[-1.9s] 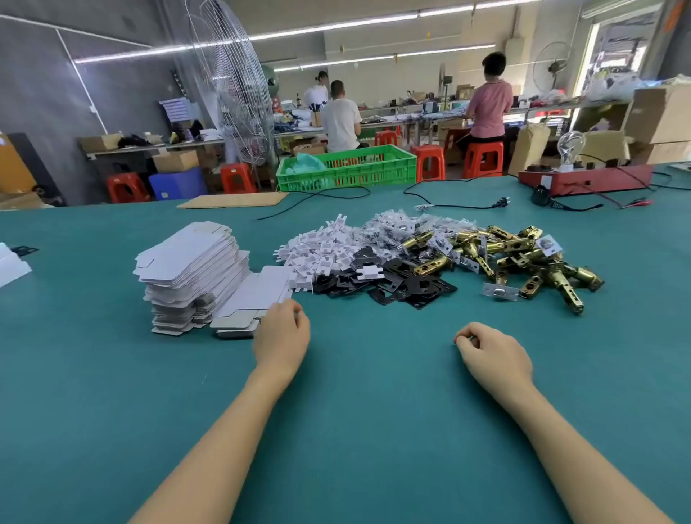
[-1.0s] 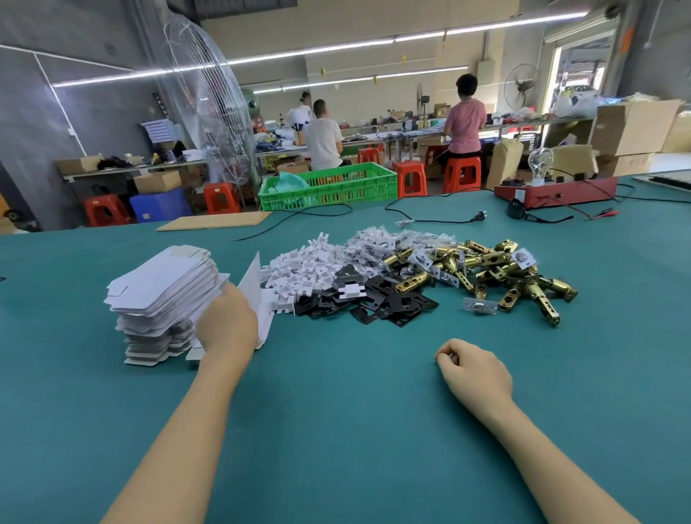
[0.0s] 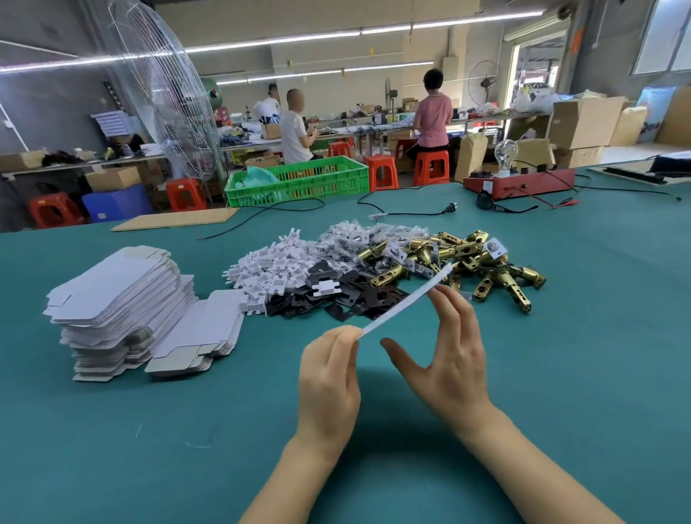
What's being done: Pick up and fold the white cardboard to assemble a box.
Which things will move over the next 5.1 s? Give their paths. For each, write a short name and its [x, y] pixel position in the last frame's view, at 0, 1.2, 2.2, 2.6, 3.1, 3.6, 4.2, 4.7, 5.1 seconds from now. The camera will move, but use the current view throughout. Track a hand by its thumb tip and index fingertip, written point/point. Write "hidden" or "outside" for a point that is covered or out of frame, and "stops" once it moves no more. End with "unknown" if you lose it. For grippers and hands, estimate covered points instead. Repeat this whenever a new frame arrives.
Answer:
white cardboard box: [402, 305] [379, 342] [357, 333] [384, 333] [399, 338] [393, 340] [396, 338] [398, 344] [401, 344]
left hand: [353, 340]/[361, 331] [386, 365]/[359, 306] [362, 313]/[345, 305] [366, 322]/[362, 288] [384, 334]/[378, 290] [368, 301]/[374, 309] [371, 294]/[377, 267] [369, 295]/[388, 289] [387, 285]/[392, 285]
right hand: [387, 330]/[430, 285] [387, 341]/[407, 355] [401, 320]/[408, 296] [409, 316]/[395, 304] [418, 317]/[422, 290] [412, 316]/[412, 288] [412, 282]/[404, 259] [414, 290]/[401, 289] [407, 289]/[401, 289]

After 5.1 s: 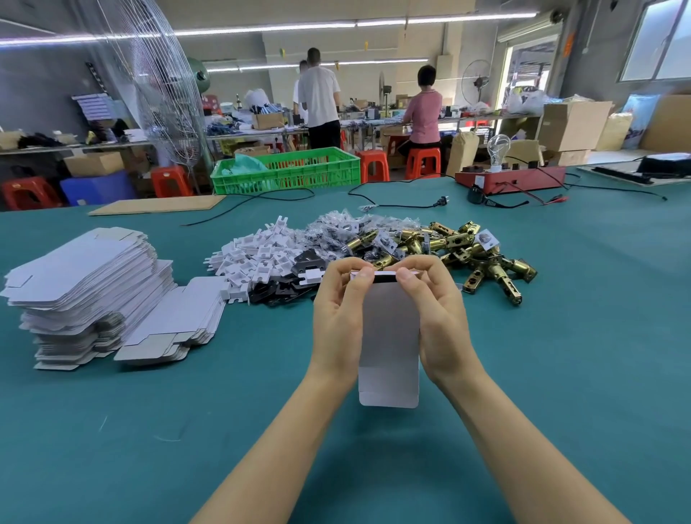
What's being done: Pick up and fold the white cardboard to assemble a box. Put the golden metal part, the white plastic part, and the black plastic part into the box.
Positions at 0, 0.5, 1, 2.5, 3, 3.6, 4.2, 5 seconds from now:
white cardboard box: [390, 331] [390, 328] [392, 329] [396, 336] [397, 335] [331, 298] [366, 307] [283, 313]
left hand: [377, 267]/[382, 268] [374, 274]/[384, 259] [375, 267]/[387, 262] [374, 274]/[384, 278] [373, 281]/[386, 273] [396, 290]/[411, 286] [368, 310]/[355, 294] [302, 318]/[285, 307]
right hand: [398, 273]/[392, 273] [401, 272]/[397, 260] [405, 273]/[403, 268] [410, 276]/[398, 276] [417, 277]/[403, 276] [419, 262]/[386, 303] [378, 309]/[376, 306] [438, 344]/[435, 330]

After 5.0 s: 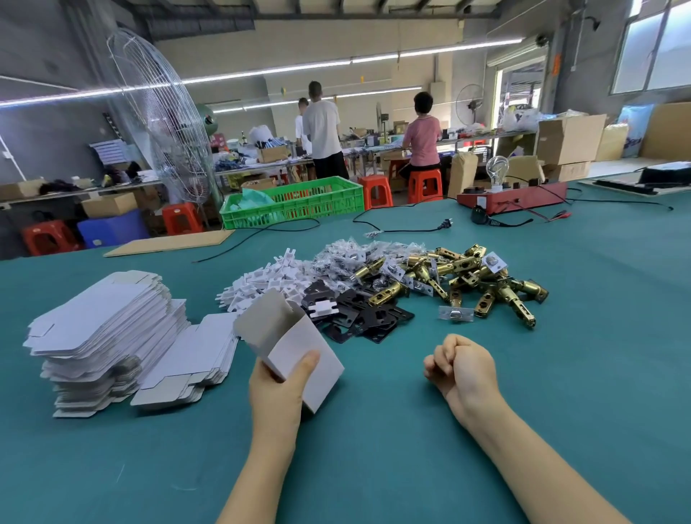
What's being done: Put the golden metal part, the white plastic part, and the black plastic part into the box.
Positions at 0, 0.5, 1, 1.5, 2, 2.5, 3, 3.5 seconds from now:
white cardboard box: [296, 350] [330, 349] [340, 351] [357, 355] [361, 359] [368, 362] stops
golden metal latch: [517, 306] [517, 306] [514, 294] [397, 282] [360, 316] [356, 328] [353, 340] [349, 351]
left hand: [315, 354]/[297, 343] [346, 359]/[331, 340] [356, 365]/[343, 342] [375, 374]/[361, 348] [378, 374]/[365, 347] [379, 376]/[373, 352] stops
right hand: [453, 374]/[449, 360] [506, 313]/[531, 313] [516, 291]/[520, 306] [427, 246]/[422, 266] [366, 283]/[375, 275] [367, 317]/[373, 314] [369, 319]/[389, 330] [360, 332]/[381, 337]

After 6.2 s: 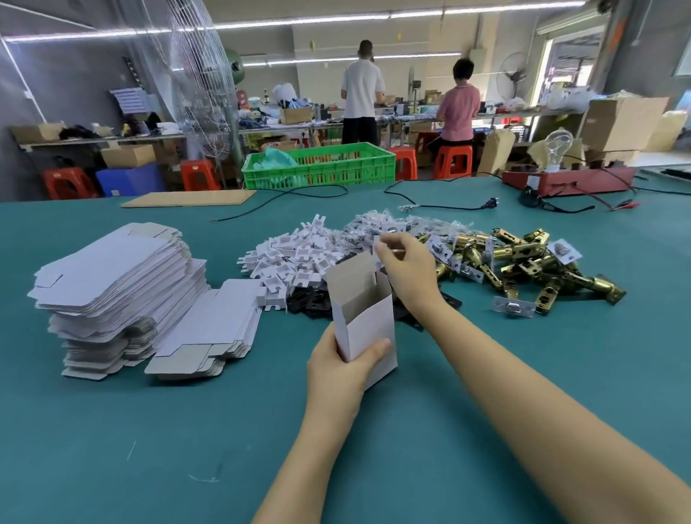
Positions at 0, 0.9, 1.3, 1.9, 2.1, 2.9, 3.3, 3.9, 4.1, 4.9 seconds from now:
white cardboard box: [365, 324] [416, 345] [418, 350] [416, 345] [379, 328] [354, 322] [367, 326] [427, 345] [439, 356] [412, 336]
golden metal latch: hidden hidden hidden hidden hidden hidden hidden [407, 367] [418, 379] hidden
white plastic part: [378, 251] [438, 292] [435, 325] hidden hidden hidden hidden hidden hidden hidden
black plastic plate: hidden hidden hidden hidden hidden hidden hidden hidden [431, 303] [458, 270]
left hand: [385, 340]/[370, 317] [433, 376]/[424, 339] [435, 377]/[427, 332] [433, 377]/[423, 336] [409, 354]/[388, 331] [381, 337]/[366, 323] [392, 345]/[380, 327] [439, 382]/[430, 344] [440, 388]/[436, 342] [428, 374]/[415, 333]
right hand: [376, 242]/[373, 244] [445, 276]/[445, 274] [432, 306]/[430, 306] [443, 285]/[438, 289] [470, 264]/[468, 268] [419, 325]/[416, 286] [433, 320]/[427, 305] [442, 318]/[439, 304] [443, 319]/[441, 313] [488, 265]/[479, 271]

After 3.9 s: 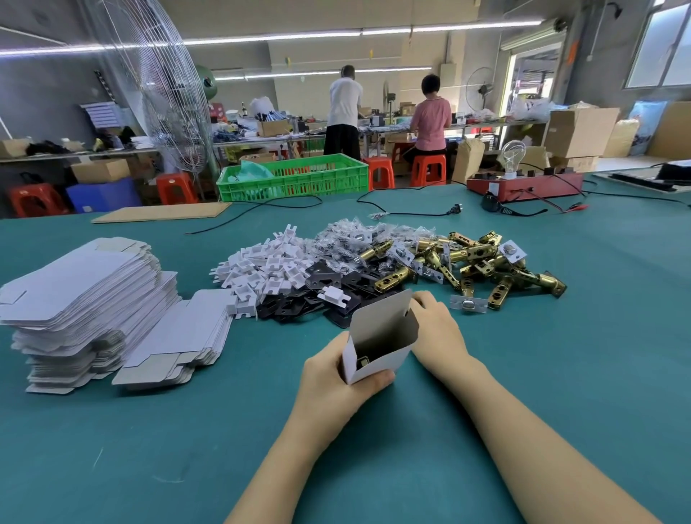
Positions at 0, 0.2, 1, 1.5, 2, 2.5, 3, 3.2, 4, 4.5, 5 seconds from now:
white cardboard box: [381, 340] [392, 351] [368, 334] [367, 332] [366, 331] [366, 330] [365, 330] [364, 329] [368, 345] [366, 343] [323, 317]
golden metal latch: [363, 362] [374, 372] hidden hidden hidden hidden hidden hidden hidden hidden hidden
black plastic plate: hidden [393, 303] [414, 271] [404, 251] [411, 252] [411, 247] [471, 229] [449, 229] [370, 305] [356, 318] hidden
left hand: [392, 374]/[383, 340] [394, 379]/[390, 338] [384, 368]/[371, 330] [380, 371]/[371, 333] [380, 370]/[371, 333] [379, 370]/[370, 333] [379, 367]/[369, 331] [378, 366]/[368, 330] [382, 373]/[380, 341] [380, 369]/[377, 338] [346, 343]/[332, 323]
right hand: [403, 317]/[401, 305] [404, 318]/[402, 312] [439, 265]/[431, 272] [421, 236]/[414, 233] [439, 248]/[417, 226] [424, 241]/[425, 239] [480, 211]/[477, 226] [440, 233]/[441, 211] [378, 284]/[358, 288] [373, 296]/[361, 293] [455, 256]/[425, 264]

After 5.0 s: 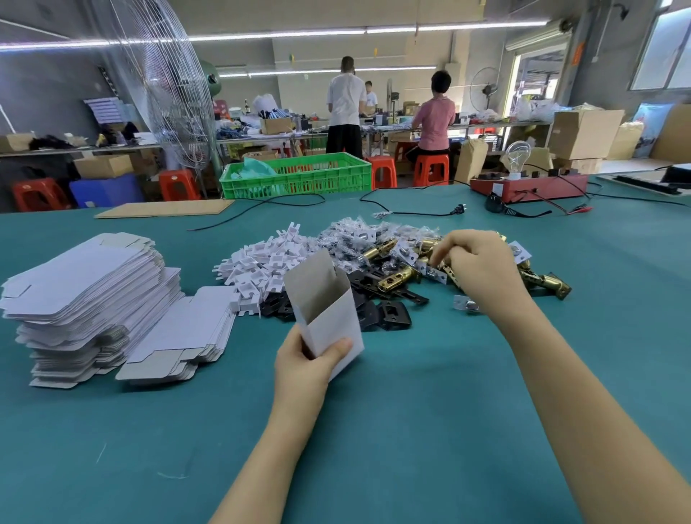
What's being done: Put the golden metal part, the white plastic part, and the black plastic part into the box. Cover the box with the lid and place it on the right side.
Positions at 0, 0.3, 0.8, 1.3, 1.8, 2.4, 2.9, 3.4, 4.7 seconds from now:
white cardboard box: [327, 316] [341, 316] [349, 319] [378, 346] [367, 331] [364, 336] [362, 332] [396, 348] [398, 354]
golden metal latch: hidden hidden [338, 336] [359, 365] hidden hidden hidden hidden hidden
small clear bag of screws: hidden hidden hidden [361, 258] [455, 263] [360, 295] [359, 319] hidden hidden
left hand: [350, 342]/[336, 322] [356, 354]/[344, 325] [360, 355]/[350, 330] [376, 378]/[379, 334] [380, 375]/[376, 342] [377, 370]/[370, 337] [374, 362]/[368, 329] [390, 330]/[398, 318] [385, 314]/[394, 302]
right hand: [460, 256]/[431, 264] [422, 270]/[406, 275] [349, 271]/[342, 267] [380, 260]/[366, 257] [451, 263]/[448, 249] [362, 292]/[363, 284] [388, 255]/[386, 260] [418, 303]/[381, 323] [415, 310]/[412, 285]

